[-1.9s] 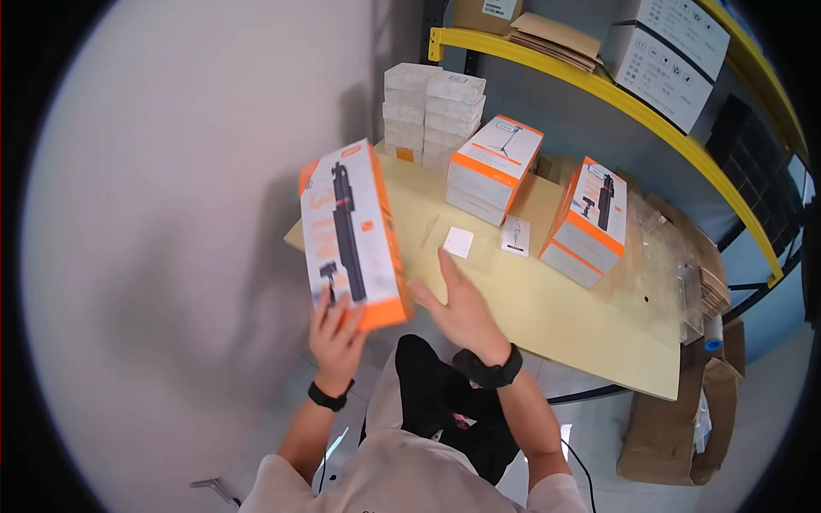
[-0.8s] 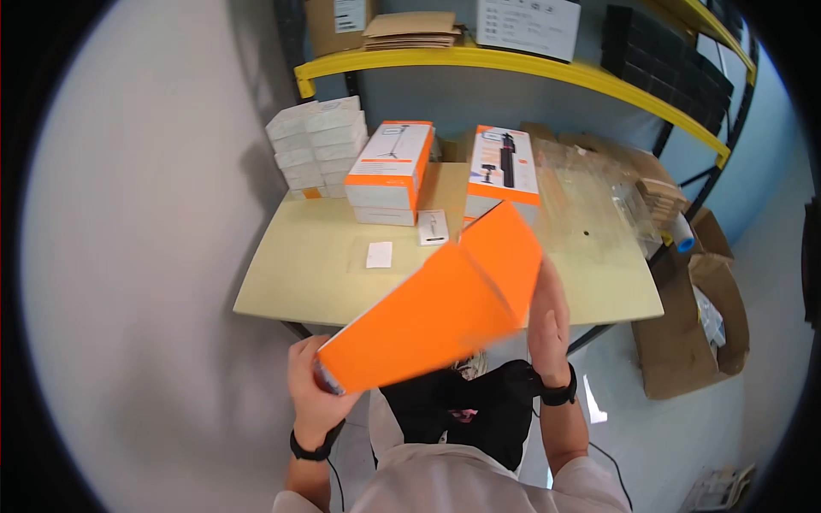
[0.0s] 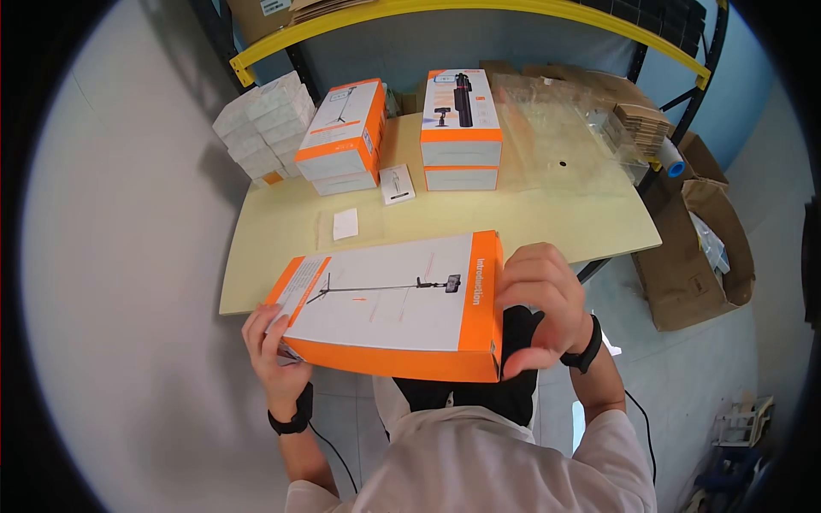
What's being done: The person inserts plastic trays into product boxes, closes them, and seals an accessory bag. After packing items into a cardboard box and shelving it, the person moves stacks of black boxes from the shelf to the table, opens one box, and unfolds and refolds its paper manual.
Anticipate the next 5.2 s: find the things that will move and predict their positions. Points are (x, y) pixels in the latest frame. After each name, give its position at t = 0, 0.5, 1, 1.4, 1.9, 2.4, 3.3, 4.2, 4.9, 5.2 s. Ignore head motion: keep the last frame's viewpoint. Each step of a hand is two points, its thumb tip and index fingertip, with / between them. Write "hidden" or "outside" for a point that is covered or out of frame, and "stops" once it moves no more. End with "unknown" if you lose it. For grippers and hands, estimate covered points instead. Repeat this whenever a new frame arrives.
orange and white tripod box: (391, 305) (390, 310) (394, 322) (391, 315) (344, 298) (397, 334) (385, 311) (348, 273) (335, 267) (321, 268)
clear plastic tray: (549, 131) (549, 131) (549, 131) (549, 131) (549, 131) (549, 131) (549, 131) (549, 131) (561, 133) (570, 102)
left hand: (309, 337)/(285, 316) (306, 340)/(277, 315) (315, 343)/(282, 315) (313, 334)/(282, 307) (285, 329)/(239, 319) (306, 371)/(282, 319) (296, 336)/(310, 345) (343, 321)/(301, 257) (319, 297)/(289, 244) (310, 286)/(285, 243)
right hand: (491, 363)/(503, 299) (482, 351)/(490, 292) (486, 368)/(483, 292) (488, 328)/(513, 295) (480, 375)/(457, 339) (485, 309)/(468, 257) (488, 336)/(458, 317) (403, 237)/(417, 211) (525, 154)/(539, 141) (557, 147)/(563, 141)

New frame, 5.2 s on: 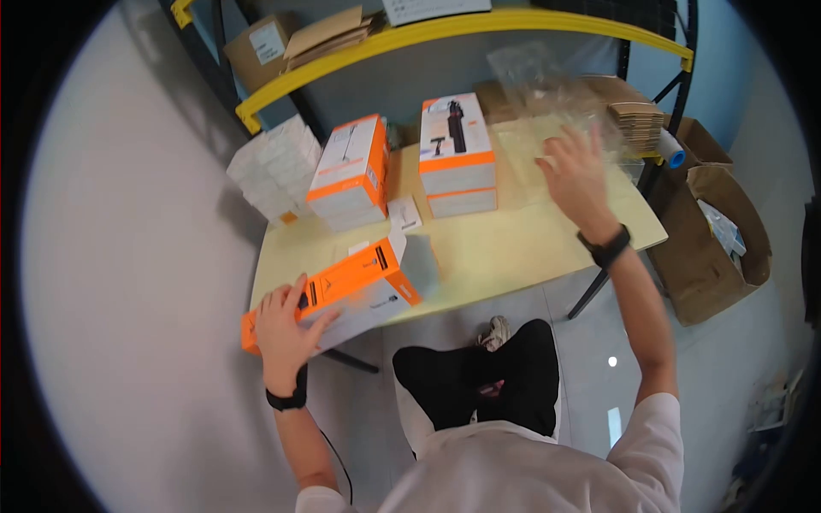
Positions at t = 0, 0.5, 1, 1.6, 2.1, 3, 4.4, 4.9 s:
orange and white tripod box: (336, 298) (346, 298) (347, 288) (349, 281) (344, 282) (336, 277) (345, 286) (355, 300)
clear plastic tray: (554, 113) (509, 262) (522, 295) (513, 274) (499, 266) (485, 276) (503, 295) (488, 311)
left hand: (328, 314)/(302, 277) (332, 280)/(330, 268) (416, 339)/(431, 308) (409, 333)/(413, 313) (407, 327)/(408, 319) (421, 335)/(414, 324) (445, 344)/(447, 340) (449, 365)/(450, 350)
right hand: (542, 161)/(548, 154) (597, 338)/(601, 340) (608, 344)/(611, 344) (593, 304)/(609, 291) (573, 291)/(589, 281) (558, 309)/(580, 303) (565, 359)/(593, 349) (538, 371)/(547, 354)

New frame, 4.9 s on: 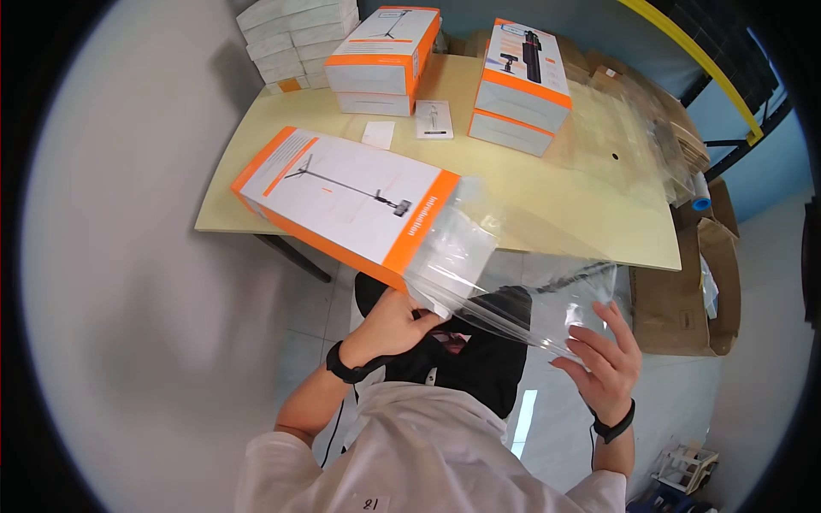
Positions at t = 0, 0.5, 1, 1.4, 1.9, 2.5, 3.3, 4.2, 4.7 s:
orange and white tripod box: (349, 201) (362, 203) (354, 201) (366, 187) (394, 193) (380, 202) (368, 225) (388, 226) (381, 230)
clear plastic tray: (513, 269) (493, 269) (453, 303) (443, 304) (429, 281) (396, 262) hidden hidden hidden
left hand: (444, 318)/(450, 300) (457, 317)/(463, 307) (426, 317)/(426, 291) (414, 303)/(412, 287) (421, 324)/(421, 300) (410, 306)/(410, 282) (443, 309)/(451, 296) (450, 335)/(429, 251) (425, 318)/(410, 249)
right hand: (553, 361)/(573, 348) (500, 350)/(525, 309) (457, 386)/(459, 361) (437, 391)/(444, 347) (407, 334)/(439, 263) (436, 317)/(462, 244) (464, 299)/(508, 244) (507, 269)/(521, 235) (489, 292)/(502, 235)

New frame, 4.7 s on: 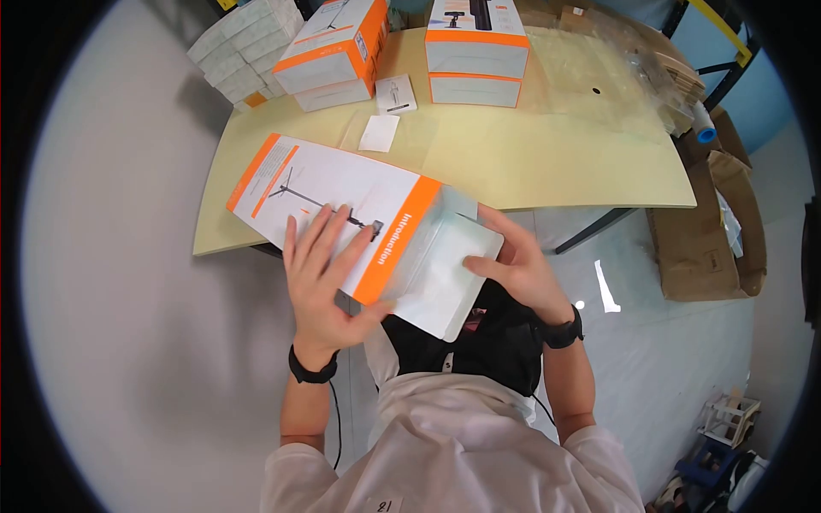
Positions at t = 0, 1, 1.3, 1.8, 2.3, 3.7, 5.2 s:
orange and white tripod box: (340, 215) (322, 201) (330, 208) (321, 199) (313, 205) (341, 198) (334, 198)
left hand: (401, 297)/(368, 227) (333, 263)/(318, 217) (365, 285)/(347, 236) (376, 280)/(358, 241) (350, 281)/(334, 238) (404, 289)/(375, 235) (375, 299)/(366, 295)
right hand: (471, 258)/(477, 195) (434, 250)/(446, 230) (407, 242)/(427, 229) (421, 229)/(452, 209) (451, 239)/(439, 222) (441, 229)/(441, 200) (430, 241)/(423, 206)

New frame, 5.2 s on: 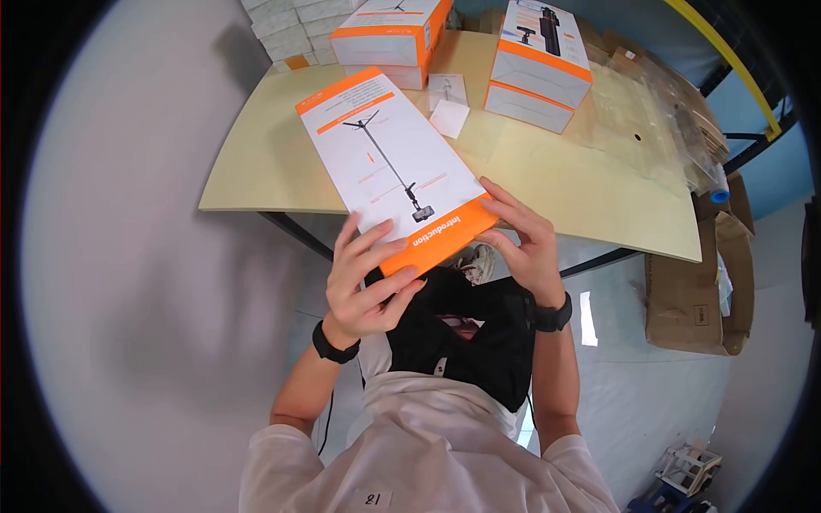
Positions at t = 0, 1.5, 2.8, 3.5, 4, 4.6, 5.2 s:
orange and white tripod box: (395, 169) (366, 165) (304, 169) (254, 122) (249, 114) stops
left hand: (412, 281)/(410, 274) (390, 288)/(350, 241) (326, 281)/(272, 229) (225, 184)/(214, 152) (263, 169)/(238, 143) (268, 191)/(247, 160) (318, 242)/(314, 222)
right hand: (478, 235)/(481, 200) (462, 256)/(459, 232) (365, 267)/(369, 239) (491, 210)/(487, 199) (531, 184)/(532, 177) (610, 142)/(618, 132) (527, 75)/(553, 48)

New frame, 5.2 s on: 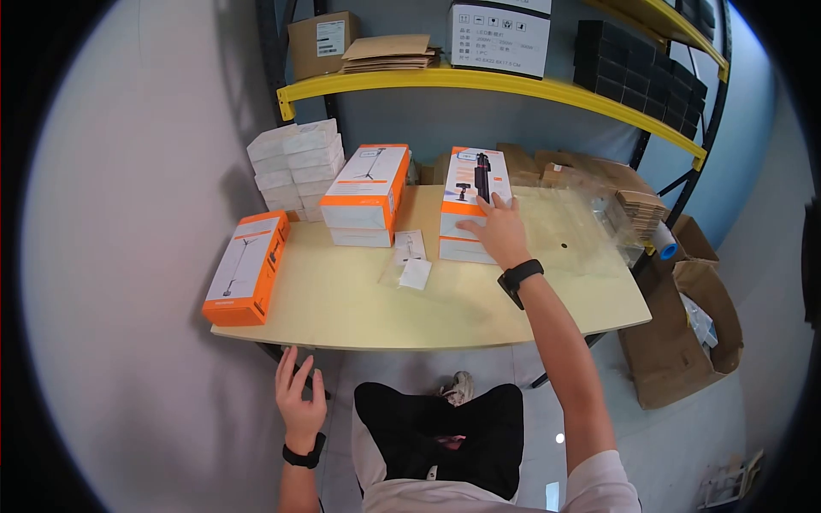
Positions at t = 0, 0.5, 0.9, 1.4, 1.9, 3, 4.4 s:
orange and white tripod box with blue-edged sticker: (476, 187) (486, 167) (405, 279) (392, 340) (402, 376) (495, 258) (471, 189)
left hand: (314, 375)/(310, 360) (328, 374)/(326, 363) (291, 303)/(287, 269) (341, 383)/(311, 315) (353, 414)/(330, 339) (341, 391)/(323, 338) (344, 184)/(318, 191)
right hand: (461, 228)/(481, 197) (489, 219)/(501, 197) (486, 372)/(474, 368) (489, 415)/(512, 365) (485, 424)/(494, 377) (553, 334)/(544, 321) (491, 284)/(510, 250)

